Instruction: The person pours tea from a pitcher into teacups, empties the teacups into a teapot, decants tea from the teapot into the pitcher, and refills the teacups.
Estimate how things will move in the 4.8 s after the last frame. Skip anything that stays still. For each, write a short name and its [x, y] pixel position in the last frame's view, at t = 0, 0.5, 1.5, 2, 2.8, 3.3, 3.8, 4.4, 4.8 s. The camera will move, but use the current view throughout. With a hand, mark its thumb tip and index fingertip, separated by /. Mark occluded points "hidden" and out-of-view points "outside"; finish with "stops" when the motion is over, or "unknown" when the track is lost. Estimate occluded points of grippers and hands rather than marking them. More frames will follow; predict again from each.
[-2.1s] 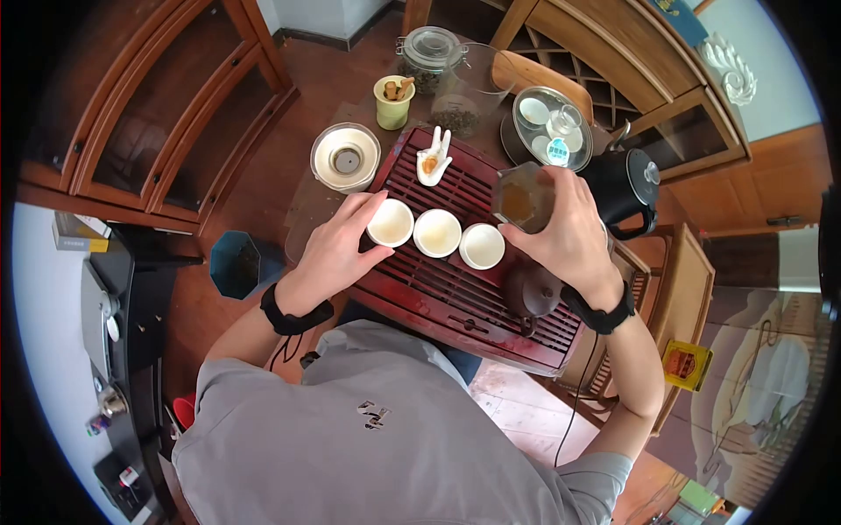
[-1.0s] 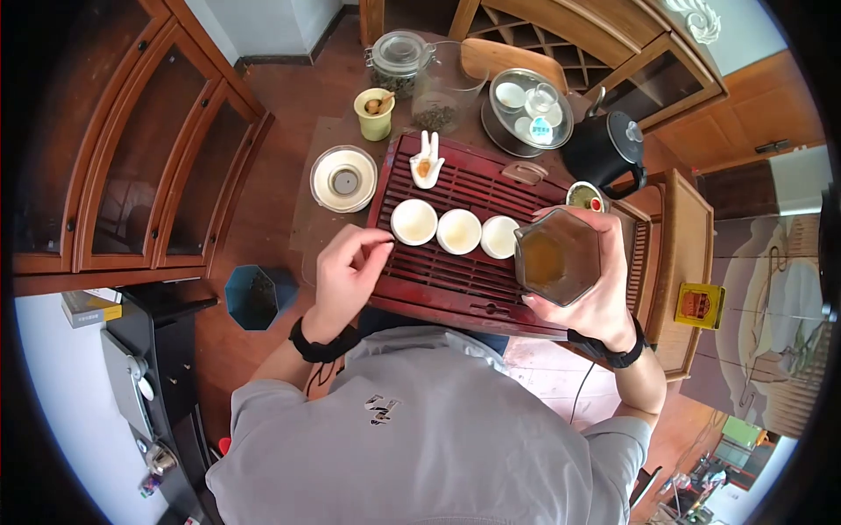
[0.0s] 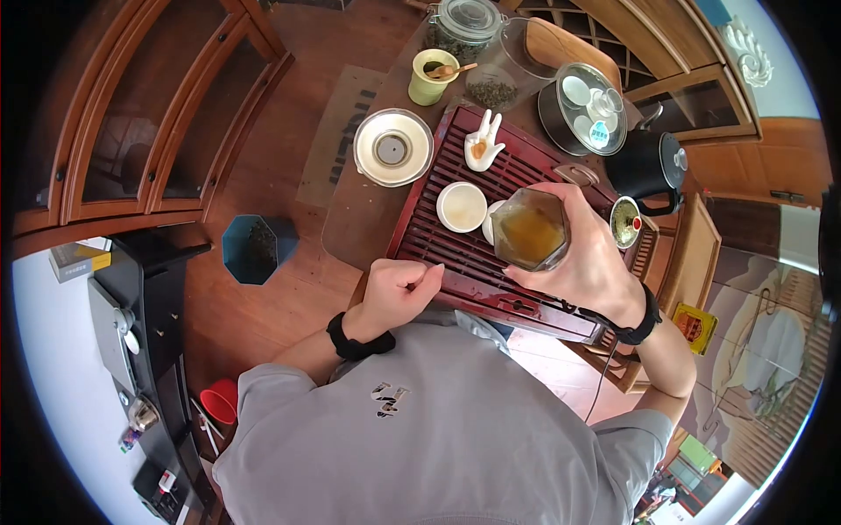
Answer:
hexagonal glass pitcher: [530, 230] [553, 233] [541, 231] [593, 250] [576, 245] [610, 255] [610, 252] [593, 235] [571, 186]
right hand: [517, 272]/[539, 189] [533, 278]/[556, 183] [523, 278]/[548, 191] [573, 294]/[601, 209] [557, 288]/[584, 208] [591, 295]/[613, 223] [592, 287]/[615, 220] [577, 267]/[603, 192] [557, 220]/[589, 157]

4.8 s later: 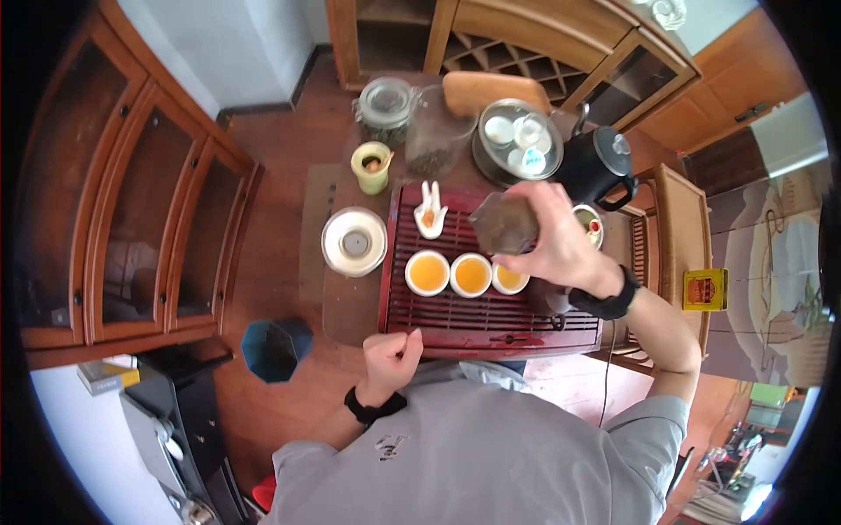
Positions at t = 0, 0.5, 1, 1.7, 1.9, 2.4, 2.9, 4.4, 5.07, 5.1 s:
hexagonal glass pitcher: [505, 224] [481, 217] stops
brown clay teapot lid: [556, 299] hidden hidden [567, 295] [566, 293] [617, 290] [584, 278] stops
left hand: [418, 330]/[401, 356] [416, 330]/[400, 354] [419, 329]/[403, 351] [419, 328]/[401, 352] [419, 328]/[401, 352] [416, 328]/[400, 350] [416, 328]/[401, 353] [436, 312]/[400, 268] [435, 290]/[413, 249] [434, 290]/[413, 249]
right hand: [504, 257]/[512, 192] [479, 252]/[496, 194] [493, 257]/[531, 179] [561, 291]/[576, 288] [557, 289]/[569, 287] [619, 279]/[622, 287] [584, 269]/[593, 279] [617, 364]/[607, 369] [575, 339]/[578, 346] [575, 338]/[577, 345]

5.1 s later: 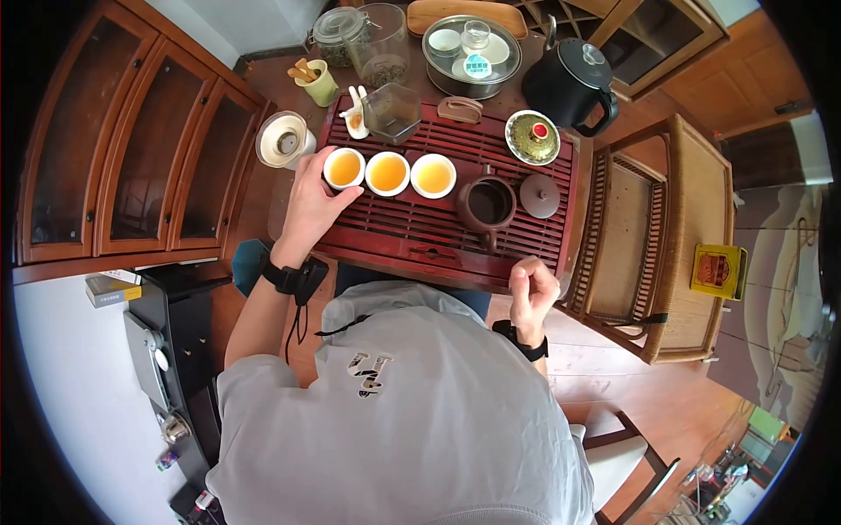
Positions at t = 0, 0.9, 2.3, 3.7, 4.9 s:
small white teacup: [386, 173] [386, 173] [386, 173] [386, 173] [405, 178]
left hand: [354, 189]/[334, 147] [355, 188]/[335, 153] [479, 206]/[518, 175] [355, 195]/[339, 144] [407, 203]/[398, 150]

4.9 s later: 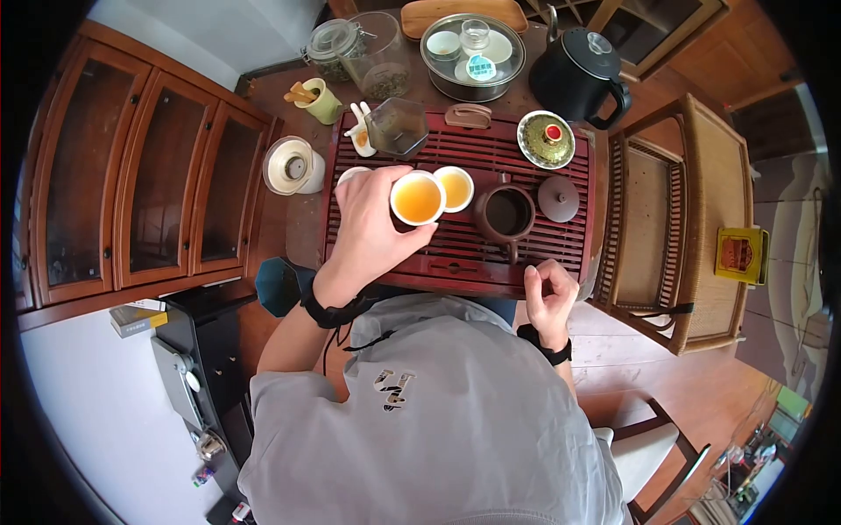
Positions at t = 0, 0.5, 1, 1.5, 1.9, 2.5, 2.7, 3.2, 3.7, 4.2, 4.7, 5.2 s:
small white teacup: [418, 198] [494, 202] [521, 200] [487, 205] [388, 198] stops
small white teacup: [453, 188] [453, 188] [453, 188] [453, 188] [453, 188] [453, 188] [453, 188] [453, 188] [453, 188] [460, 184] [500, 201] [508, 200]
left hand: [423, 222]/[408, 170] [485, 226]/[500, 173] [505, 224]/[541, 203] [472, 223]/[493, 180] [395, 223]/[387, 173] [398, 223]/[387, 174] [392, 219]/[370, 166] [367, 216]/[353, 166] [452, 221]/[457, 161] [457, 208]/[460, 159] [487, 224]/[509, 172] [488, 218]/[525, 180]

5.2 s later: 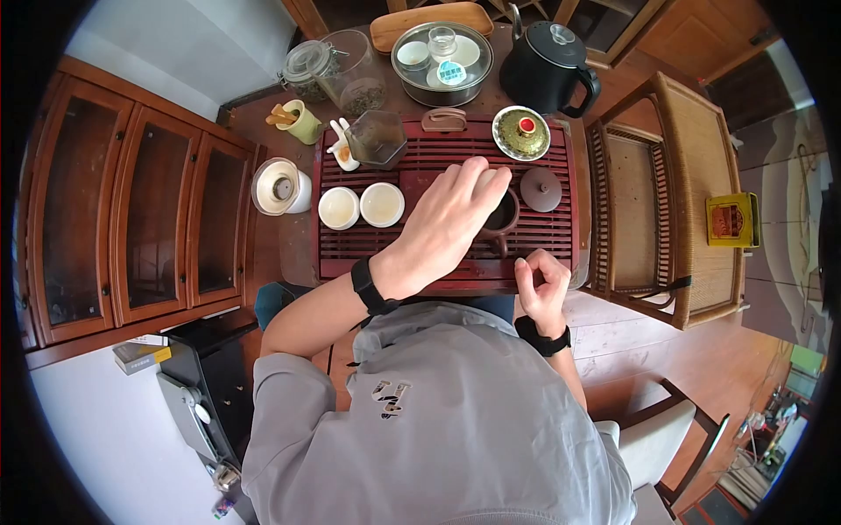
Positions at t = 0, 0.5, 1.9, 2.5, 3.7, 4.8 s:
small white teacup: [489, 195] [498, 193] [431, 196] stops
brown clay teapot lid: [540, 189] [540, 189] [540, 189] [538, 188] [489, 205] [507, 201]
left hand: [473, 214]/[503, 172] [482, 221]/[517, 190] [431, 225]/[425, 174] [399, 246]/[391, 209] [446, 262]/[457, 219] [476, 274]/[501, 209]
right hand: [518, 259]/[529, 274] [518, 258]/[528, 274] [519, 258]/[530, 274] [542, 191]/[564, 189] [492, 203]/[510, 207] [527, 232]/[519, 233]

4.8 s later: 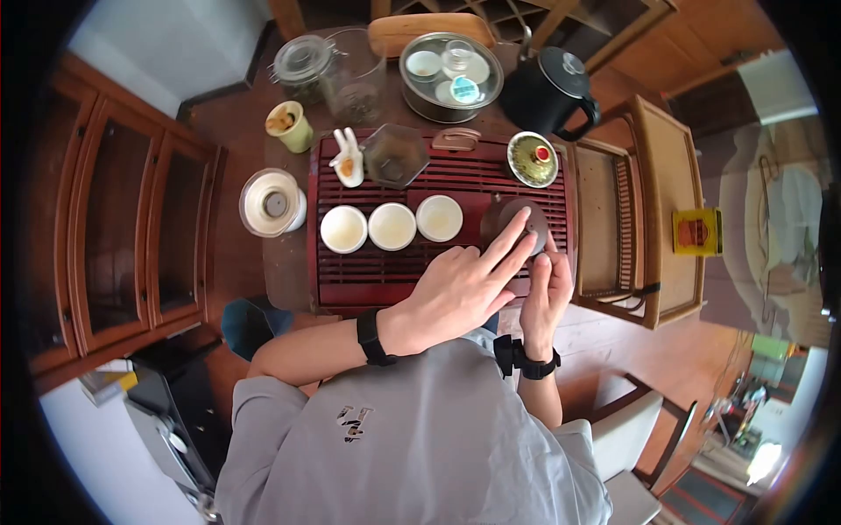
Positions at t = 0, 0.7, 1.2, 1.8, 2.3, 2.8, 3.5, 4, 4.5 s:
brown clay teapot: [514, 228] [454, 152] [431, 133] [424, 117] [415, 116] [403, 134] [402, 143] [400, 139] [406, 133]
brown clay teapot lid: [524, 227] [424, 155] [401, 134] [393, 111] [384, 107] hidden hidden hidden hidden
left hand: [497, 297]/[530, 238] [457, 221]/[422, 138] [326, 139]/[397, 133] [286, 127]/[382, 109] unknown
right hand: [540, 256]/[532, 256] [473, 137]/[471, 123] [427, 94]/[446, 95] [415, 62]/[440, 68] [400, 54]/[426, 56] [383, 83]/[409, 84] [374, 91]/[398, 91] [377, 97]/[392, 94] [369, 96]/[390, 89]

